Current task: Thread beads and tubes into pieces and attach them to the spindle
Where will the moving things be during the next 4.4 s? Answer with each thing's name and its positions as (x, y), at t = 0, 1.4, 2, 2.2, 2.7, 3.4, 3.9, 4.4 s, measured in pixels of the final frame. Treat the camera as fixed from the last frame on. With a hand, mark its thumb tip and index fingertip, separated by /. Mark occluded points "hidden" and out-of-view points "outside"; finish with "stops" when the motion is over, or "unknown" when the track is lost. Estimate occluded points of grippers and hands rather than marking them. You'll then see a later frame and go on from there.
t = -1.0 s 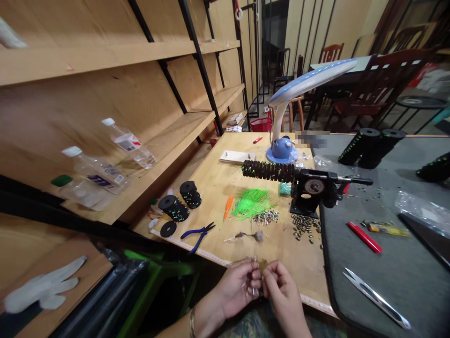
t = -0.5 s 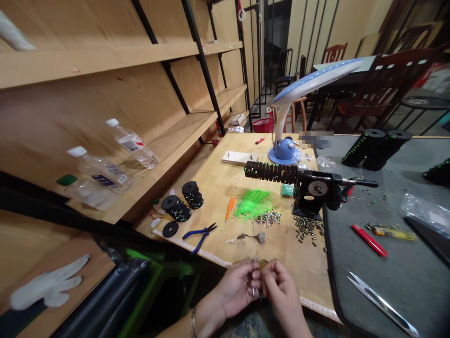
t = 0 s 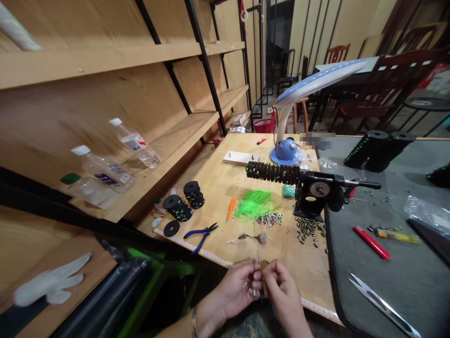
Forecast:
left hand: (260, 266)/(257, 270) (266, 266)/(260, 275) (267, 264)/(261, 275) (266, 263)/(261, 273) (269, 267)/(264, 277) (263, 264)/(264, 274) (268, 274)/(265, 275) (266, 274)/(268, 278)
right hand: (263, 266)/(266, 278) (266, 265)/(264, 271) (269, 265)/(266, 273) (268, 266)/(265, 274) (266, 265)/(270, 276) (278, 262)/(278, 271) (276, 264)/(277, 272) (273, 266)/(273, 273)

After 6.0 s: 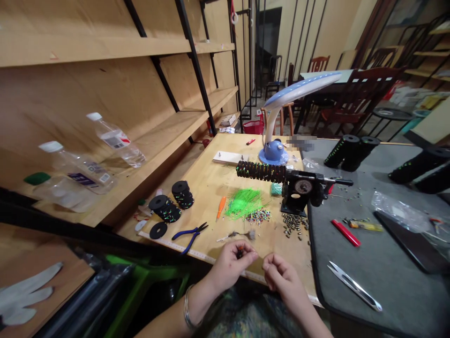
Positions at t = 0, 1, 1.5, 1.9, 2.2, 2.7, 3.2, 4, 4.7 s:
thin wire threader with small beads: (246, 251) (238, 254) (217, 236) (214, 220) (217, 221) (222, 221) stops
wire threader with gray stopper cluster: (233, 234) (233, 234) (233, 234) (233, 234) (233, 234) (233, 234) (249, 254) (251, 262) (253, 260)
left hand: (259, 253)/(255, 259) (240, 253)/(241, 257) (222, 237)/(221, 233) (214, 227)/(217, 212) (206, 226)/(219, 212) (228, 241)/(233, 229) (256, 257)/(249, 260) (258, 266)/(249, 267) (257, 265)/(250, 267)
right hand: (264, 260)/(265, 270) (251, 264)/(255, 272) (264, 262)/(266, 268) (264, 265)/(265, 272) (264, 265)/(265, 272) (266, 258)/(264, 266) (261, 254)/(261, 263) (254, 259)/(254, 267) (254, 261)/(254, 265)

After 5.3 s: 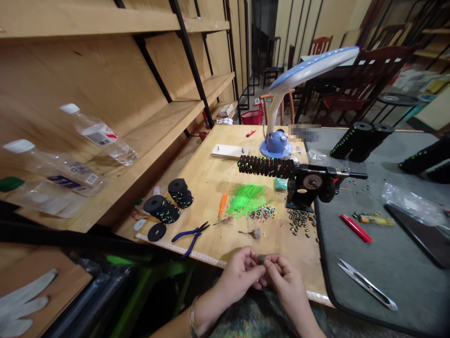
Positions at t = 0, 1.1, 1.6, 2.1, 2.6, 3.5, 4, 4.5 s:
wire threader with gray stopper cluster: (261, 259) (254, 254) (252, 253) (252, 252) (253, 253) stops
left hand: (269, 265)/(258, 264) (264, 258)/(258, 262) (261, 257)/(256, 260) (261, 255)/(255, 259) (262, 256)/(255, 260) (265, 259)/(257, 262) (263, 262)/(261, 257) (261, 263)/(260, 265)
right hand: (264, 260)/(264, 266) (264, 261)/(264, 270) (260, 265)/(265, 275) (259, 265)/(265, 274) (259, 260)/(265, 272) (269, 253)/(270, 261) stops

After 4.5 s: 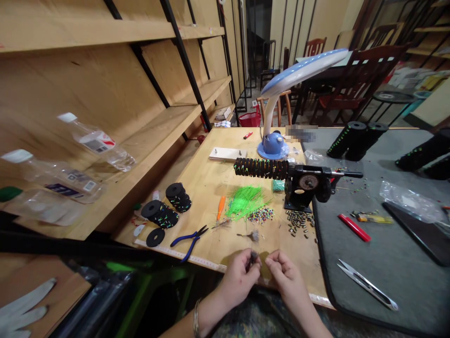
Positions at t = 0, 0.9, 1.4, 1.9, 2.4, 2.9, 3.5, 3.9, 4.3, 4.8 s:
wire threader with gray stopper cluster: (254, 257) (245, 241) (243, 247) (250, 253) (250, 252) (254, 254) (258, 259) (260, 260) (261, 260) (256, 254)
left hand: (260, 266)/(259, 268) (253, 245)/(253, 250) (252, 249)/(249, 251) (265, 255)/(262, 262) (262, 260)/(261, 257) (264, 256)/(257, 259) (266, 262)/(256, 264) (266, 265)/(256, 266) (265, 264)/(258, 265) (266, 257)/(260, 261)
right hand: (267, 258)/(270, 267) (264, 268)/(269, 273) (271, 260)/(274, 270) (265, 265)/(264, 258) (266, 260)/(269, 269) (268, 258)/(269, 264) (267, 256)/(268, 261) (264, 259)/(264, 264) (265, 257)/(267, 266) (267, 256)/(268, 263)

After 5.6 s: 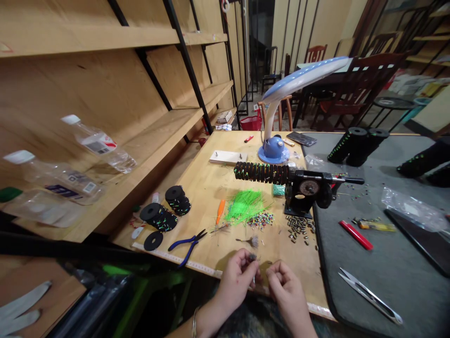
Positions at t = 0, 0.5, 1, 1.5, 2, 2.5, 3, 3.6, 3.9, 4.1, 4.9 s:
wire threader with gray stopper cluster: (252, 258) (255, 264) (258, 266) (259, 266) (253, 265) (253, 268) (252, 259) (233, 241) (242, 255) (240, 259) (237, 263)
left hand: (262, 260)/(254, 266) (259, 266)/(257, 273) (260, 269)/(260, 275) (263, 270)/(262, 276) (263, 275)/(261, 271) (265, 273)/(265, 277) (254, 260)/(257, 264) (239, 243)/(243, 243) (248, 259)/(252, 256) (252, 269)/(255, 260) (255, 266)/(255, 268)
right hand: (264, 269)/(270, 280) (265, 263)/(268, 274) (264, 263)/(262, 268) (271, 258)/(271, 268) (270, 260)/(269, 269) (269, 261)/(266, 268) (259, 278)/(264, 285) (264, 275)/(270, 282) (268, 268)/(269, 278) (268, 270)/(269, 279) (265, 276)/(270, 286)

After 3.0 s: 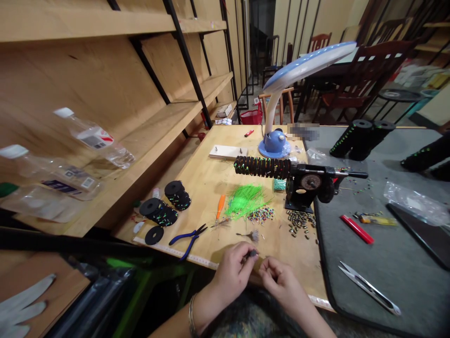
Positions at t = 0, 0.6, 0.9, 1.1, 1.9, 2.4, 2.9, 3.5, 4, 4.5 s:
wire threader with gray stopper cluster: (252, 253) (234, 236) (242, 250) (240, 253) (238, 258) (240, 261) (240, 269) (240, 269) (237, 243) hidden
left hand: (254, 254)/(258, 258) (240, 238)/(243, 238) (249, 253)/(253, 250) (253, 263)/(256, 254) (256, 260)/(256, 262) (260, 261)/(260, 268) (254, 264)/(256, 273) (249, 262)/(252, 268) (236, 246)/(241, 233) (243, 242)/(250, 236)
right hand: (259, 272)/(265, 278) (265, 269)/(271, 275) (268, 262)/(269, 271) (269, 264)/(269, 273) (265, 270)/(270, 280) (264, 272)/(270, 283) (304, 275)/(297, 251) (262, 273)/(261, 282) (274, 261)/(274, 271) (291, 257)/(292, 265)

